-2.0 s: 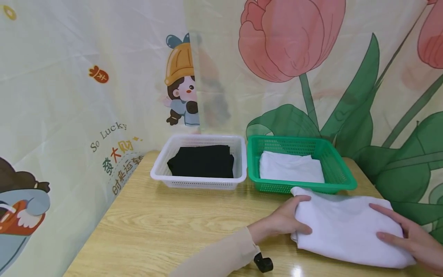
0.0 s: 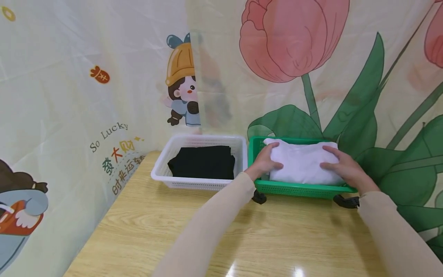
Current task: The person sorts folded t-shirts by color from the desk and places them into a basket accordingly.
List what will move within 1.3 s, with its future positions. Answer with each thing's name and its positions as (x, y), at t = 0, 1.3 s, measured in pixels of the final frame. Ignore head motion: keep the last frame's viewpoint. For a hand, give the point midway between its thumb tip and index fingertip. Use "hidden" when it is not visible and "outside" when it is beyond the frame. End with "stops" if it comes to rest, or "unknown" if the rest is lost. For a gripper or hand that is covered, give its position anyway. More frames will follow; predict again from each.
right hand: (321, 154) (316, 162)

